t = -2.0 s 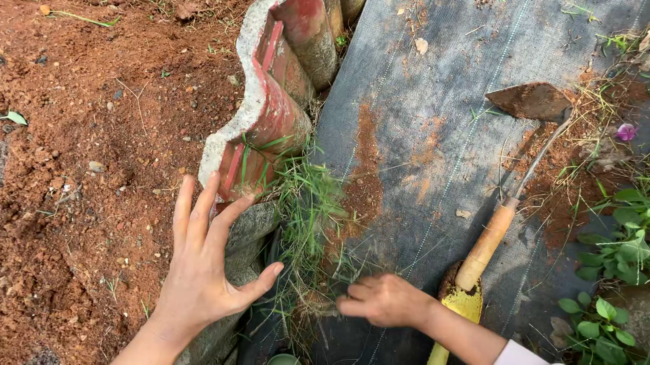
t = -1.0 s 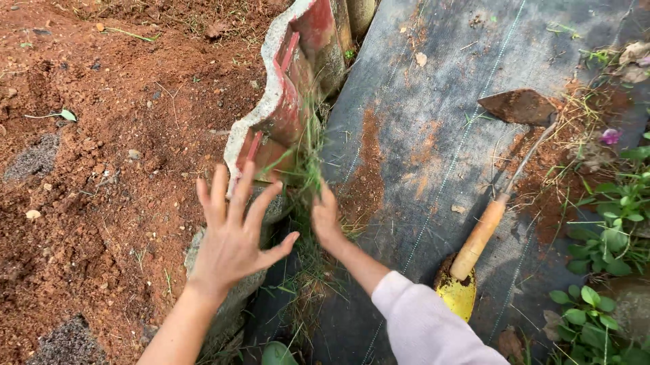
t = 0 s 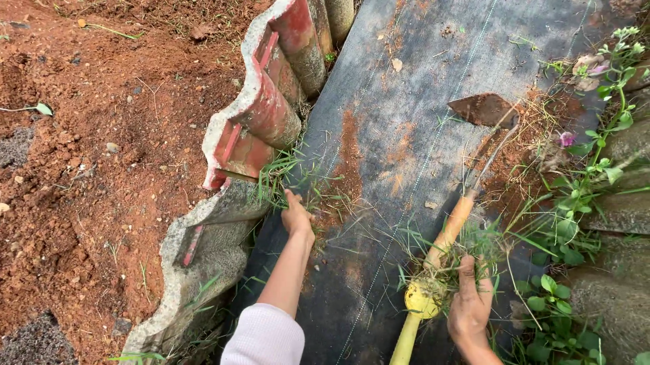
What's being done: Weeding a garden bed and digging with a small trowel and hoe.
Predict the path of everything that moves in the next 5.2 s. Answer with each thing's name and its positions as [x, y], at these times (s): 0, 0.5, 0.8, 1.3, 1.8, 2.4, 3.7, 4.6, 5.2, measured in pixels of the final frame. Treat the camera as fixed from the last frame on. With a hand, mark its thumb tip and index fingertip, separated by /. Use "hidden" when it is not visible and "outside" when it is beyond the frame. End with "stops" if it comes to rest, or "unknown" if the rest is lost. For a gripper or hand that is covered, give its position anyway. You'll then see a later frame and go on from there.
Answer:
bunch of thin grass weeds: [462, 259] [363, 254] [438, 243] [613, 255] [618, 245] [596, 238] [587, 234] [566, 236] [480, 213]
left hand: [287, 191]/[303, 196] [359, 287]/[360, 280] [355, 231]/[333, 191] [310, 152]/[307, 137] [365, 212]/[363, 205] [343, 173]/[348, 174] [291, 157]/[297, 144] [300, 186]/[304, 182] [464, 258]/[444, 263]
right hand: [471, 263]/[474, 251] [362, 259]/[363, 251] [444, 219]/[434, 227] [593, 251]/[568, 250] [595, 254]/[569, 251] [586, 255]/[563, 249] [537, 260]/[527, 257] [536, 271]/[528, 267] [495, 255]/[460, 246]

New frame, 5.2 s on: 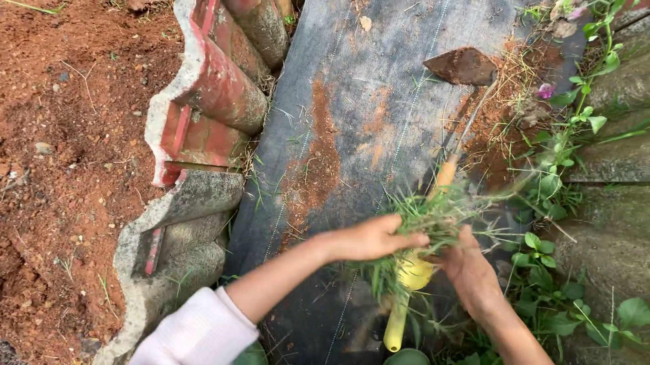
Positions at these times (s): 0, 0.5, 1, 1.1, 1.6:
bunch of thin grass weeds: [425, 225] [449, 38] stops
tall leafy weed with pale flower buds: [579, 112] [579, 112] [615, 202] [608, 318] outside
left hand: [430, 240]/[412, 242] [374, 109]/[364, 74] [372, 257]/[376, 248] [374, 259]/[378, 250] [405, 286]/[409, 280]
right hand: [464, 227]/[429, 219] [440, 221]/[449, 214] [505, 226]/[518, 221] [504, 232]/[513, 241] [501, 268]/[498, 274]

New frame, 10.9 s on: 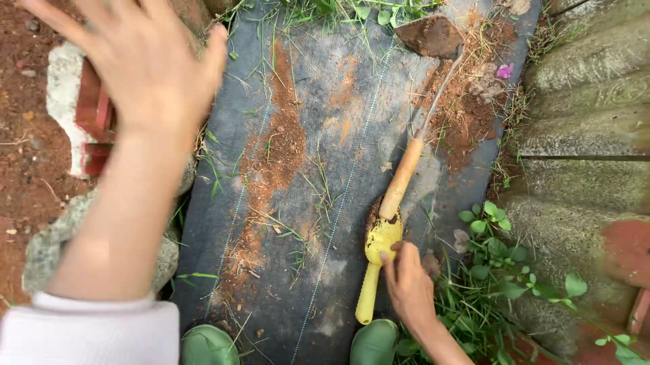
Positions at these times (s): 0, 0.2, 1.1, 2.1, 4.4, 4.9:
wooden-handled hand hoe: [424, 126] [424, 126] [481, 125] [549, 240] hidden outside
long-stemmed broadleaf weed: [528, 284] [528, 284] [528, 284] [528, 284] [362, 209] [350, 229]
left hand: [212, 29]/outside [325, 170]/[280, 129] [191, 156]/[171, 128] unknown
right hand: [384, 252]/[399, 246] [409, 225]/[410, 206] [460, 163]/[474, 154] [502, 268]/[510, 257] unknown

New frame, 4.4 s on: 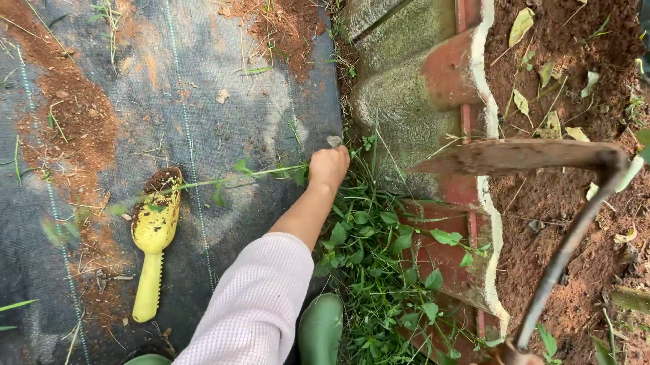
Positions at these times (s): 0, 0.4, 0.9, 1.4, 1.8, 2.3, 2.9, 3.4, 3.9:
wooden-handled hand hoe: hidden [496, 276] [471, 261] [485, 283] [467, 281] [413, 289] [381, 280] [391, 280] [399, 273]
long-stemmed broadleaf weed: [223, 180] [197, 209] outside outside hidden hidden hidden hidden hidden
clump of mixed grass and leafy weeds: [366, 218] [366, 218] [366, 218] [366, 218] [367, 259] [361, 258] [359, 259] [354, 262] [340, 266]
left hand: [334, 158]/[332, 155] [322, 185]/[321, 182] [209, 116]/[182, 69] [370, 190]/[330, 190] [349, 228]/[334, 220] [336, 242]/[334, 238] [338, 245]/[338, 247] [332, 249]/[328, 250] [311, 262]/[312, 259]

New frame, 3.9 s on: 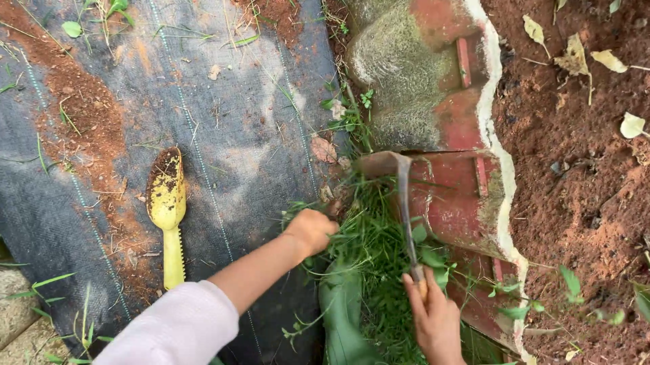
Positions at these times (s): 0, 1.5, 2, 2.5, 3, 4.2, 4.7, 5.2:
wooden-handled hand hoe: [409, 241] [416, 244] [399, 237] [448, 242] [430, 208] [402, 154] [434, 168] [445, 169]
clump of mixed grass and leafy weeds: [345, 238] [364, 213] [349, 243] [343, 147] [340, 138] [319, 181] [196, 102] outside
left hand: [323, 237]/[325, 235] [357, 195]/[354, 196] [344, 244]/[340, 236] [349, 138]/[368, 109] [336, 128]/[336, 120] [319, 181]/[316, 166] [202, 100]/[194, 90] unknown
right hand: [409, 284]/[417, 277] [410, 279]/[420, 274] [400, 274]/[408, 271] [428, 283]/[440, 275] [417, 243]/[429, 236] [385, 191]/[395, 194] [417, 215]/[422, 212] [424, 214]/[430, 212]

